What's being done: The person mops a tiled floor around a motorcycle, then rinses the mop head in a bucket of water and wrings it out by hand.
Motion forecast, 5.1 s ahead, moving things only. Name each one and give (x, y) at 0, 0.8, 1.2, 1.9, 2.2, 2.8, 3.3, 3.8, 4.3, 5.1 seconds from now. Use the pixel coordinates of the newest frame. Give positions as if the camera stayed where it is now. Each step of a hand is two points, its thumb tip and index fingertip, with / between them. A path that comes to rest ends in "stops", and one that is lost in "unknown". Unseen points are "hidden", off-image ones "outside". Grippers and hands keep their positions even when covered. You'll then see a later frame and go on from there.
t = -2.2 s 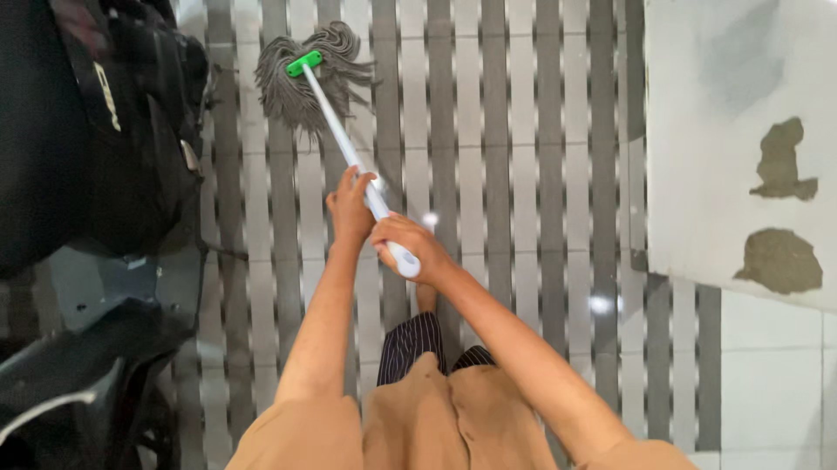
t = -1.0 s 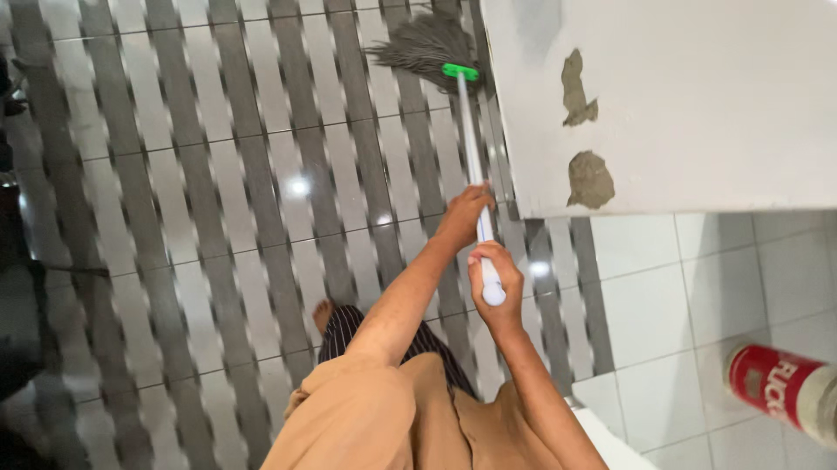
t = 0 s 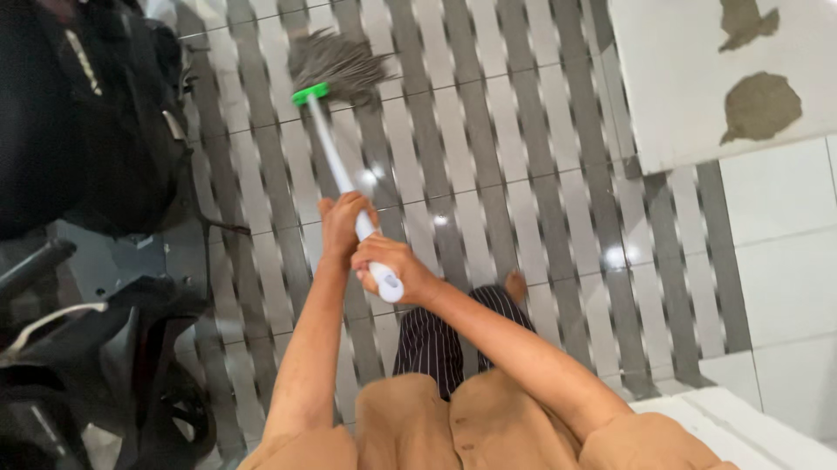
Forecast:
string mop with white handle and green head: (335, 157) (495, 181) (666, 204) (496, 231) (336, 232) (273, 245) (403, 310) (381, 297) (251, 254) (463, 260)
left hand: (374, 217)/(370, 219) (524, 230)/(523, 210) (656, 261)/(660, 250) (538, 282)/(533, 282) (413, 264)/(409, 270) (352, 272)/(343, 255) (475, 291)/(468, 288) (463, 286)/(461, 294) (316, 287)/(304, 268) (515, 295)/(507, 279)
right hand: (362, 274)/(362, 268) (568, 303)/(561, 296) (699, 341)/(703, 335) (573, 370)/(576, 374) (431, 343)/(423, 341) (371, 319)/(363, 302) (548, 384)/(543, 369) (523, 376)/(520, 377) (318, 329)/(315, 325) (549, 401)/(548, 393)

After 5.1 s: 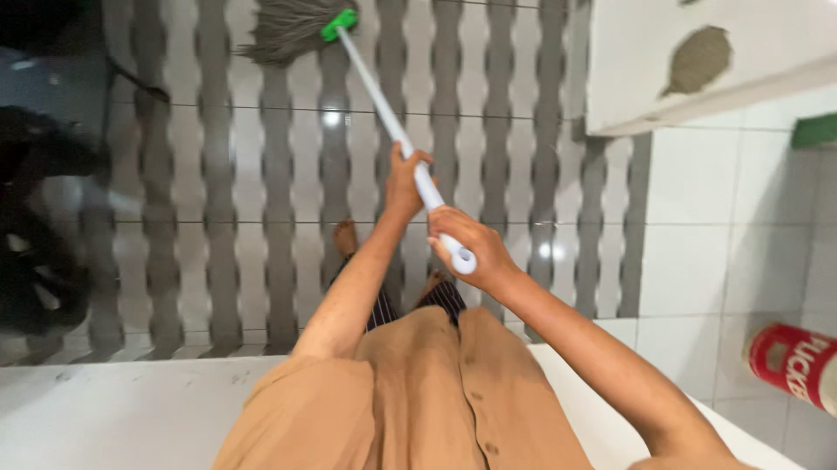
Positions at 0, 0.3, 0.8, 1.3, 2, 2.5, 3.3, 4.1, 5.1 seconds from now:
string mop with white handle and green head: (381, 103) (532, 133) (529, 161) (305, 176) (334, 209) (557, 244) (644, 162) (680, 53) (551, 218)
left hand: (432, 182)/(427, 161) (530, 221)/(537, 204) (512, 240)/(510, 239) (350, 235)/(343, 237) (386, 249)/(385, 242) (557, 298)/(568, 288) (600, 229)/(610, 223) (628, 157)/(648, 132) (574, 229)/(567, 235)
right hand: (433, 240)/(434, 231) (538, 277)/(547, 274) (494, 287)/(509, 296) (304, 326)/(326, 325) (397, 332)/(399, 332) (602, 387)/(603, 393) (648, 279)/(656, 283) (680, 167)/(691, 169) (689, 301)/(698, 302)

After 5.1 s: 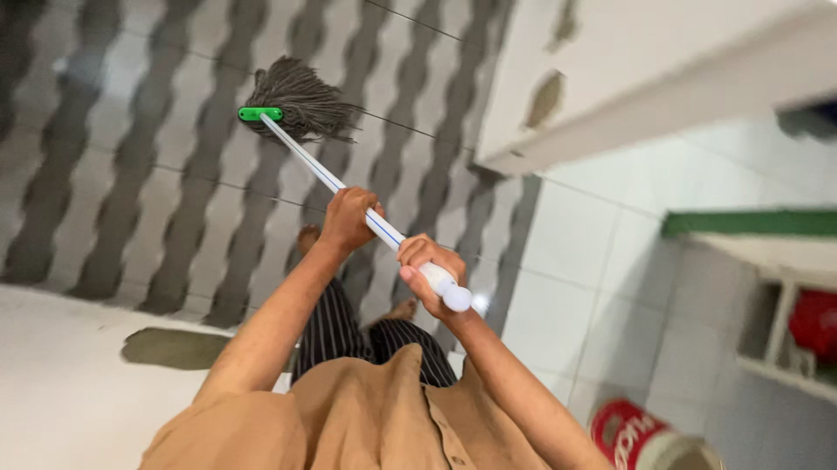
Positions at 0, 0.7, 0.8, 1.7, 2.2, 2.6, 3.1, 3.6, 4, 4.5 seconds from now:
string mop with white handle and green head: (318, 167) (73, 34) (64, 30) outside outside outside outside (30, 92) (7, 266) (73, 218)
left hand: (379, 209)/(370, 213) (201, 110)/(189, 98) (215, 106)/(204, 102) (16, 90)/(11, 86) (9, 122)/outside (40, 141)/(30, 145) (141, 57)/(128, 58) (191, 124)/(184, 126) (156, 255)/(145, 261) (209, 190)/(196, 197)
right hand: (400, 267)/(412, 272) (166, 126)/(177, 116) (176, 128)/(188, 118) outside outside outside (84, 53)/(79, 45) (134, 157)/(141, 151) (148, 303)/(146, 296) (217, 229)/(214, 225)

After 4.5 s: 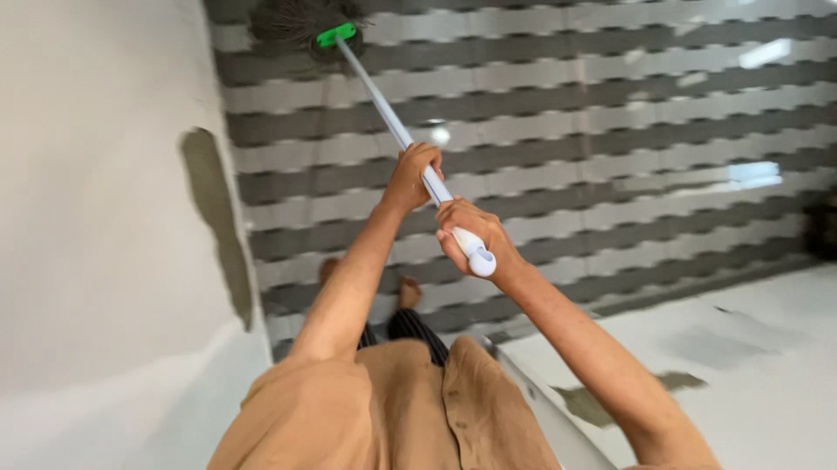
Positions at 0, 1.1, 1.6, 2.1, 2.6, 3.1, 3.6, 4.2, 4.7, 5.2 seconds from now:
string mop with white handle and green head: (383, 106) (326, 250) (426, 320) (541, 401) (397, 464) outside (322, 224) (329, 145) (387, 369) (448, 392)
left hand: (440, 175)/(431, 170) (367, 284)/(359, 286) (466, 347)/(459, 349) (539, 420)/(535, 420) (416, 463)/(407, 465) outside (374, 283)/(373, 275) (357, 215)/(367, 186) (425, 385)/(426, 376) (483, 390)/(479, 388)
right hand: (440, 236)/(446, 235) (342, 382)/(349, 385) outside outside outside outside (375, 352)/(373, 349) (345, 247)/(356, 231) outside outside

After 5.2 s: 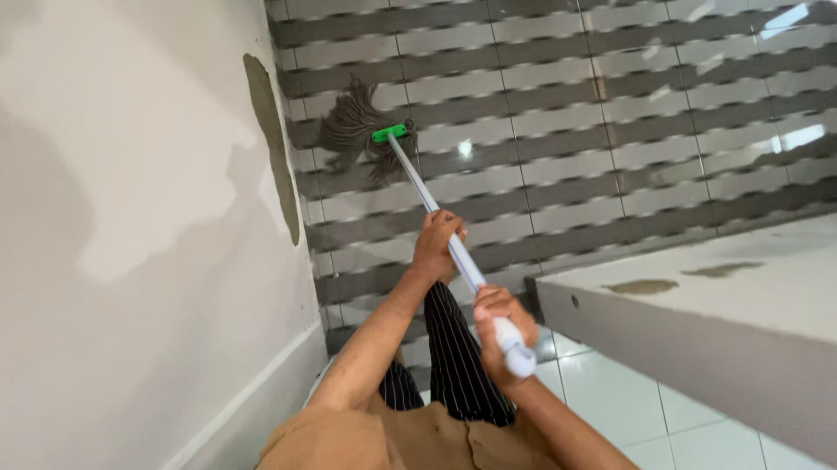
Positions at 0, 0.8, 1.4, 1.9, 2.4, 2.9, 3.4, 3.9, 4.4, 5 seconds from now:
string mop with white handle and green head: (422, 191) outside (516, 200) (520, 74) outside (534, 143) (540, 312) (449, 354) (499, 385) (575, 457)
left hand: (462, 235)/(457, 233) (470, 90)/(477, 64) (538, 242)/(530, 240) (521, 144)/(514, 141) (527, 51)/(540, 24) (527, 216)/(542, 197) (540, 340)/(538, 337) (469, 356)/(459, 360) (532, 380)/(526, 383) (578, 457)/(573, 454)
right hand: (477, 306)/(480, 316) (470, 71)/(479, 69) (588, 303)/(591, 307) (533, 166)/(543, 172) (534, 25)/(543, 23) (549, 224)/(556, 227) (577, 437)/(585, 447) outside outside outside

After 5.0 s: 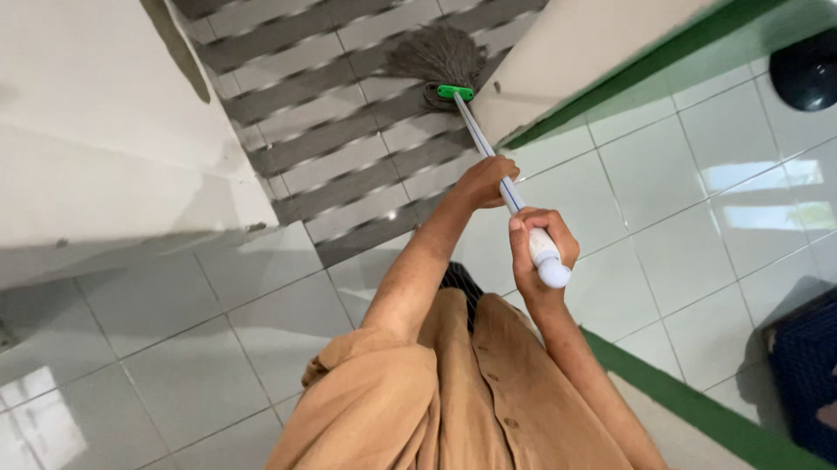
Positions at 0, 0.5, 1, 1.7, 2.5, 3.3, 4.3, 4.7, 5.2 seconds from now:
string mop with white handle and green head: (481, 144) (357, 220) (419, 271) (511, 315) (488, 320) (502, 351) (357, 318) (378, 312) (428, 408)
left hand: (509, 190)/(502, 186) (398, 251)/(390, 254) (470, 283)/(466, 283) (540, 331)/(534, 333) (518, 312)/(521, 311) (532, 318)/(530, 325) (359, 314)/(339, 302) (370, 295)/(363, 287) (397, 402)/(394, 402)
right hand: (514, 222)/(522, 231) (389, 336)/(402, 340) (518, 372)/(527, 378) (580, 447)/(594, 450) (613, 422)/(625, 425) (630, 437)/(648, 436) (377, 335)/(372, 328) (420, 318)/(418, 317) (491, 394)/(485, 390)

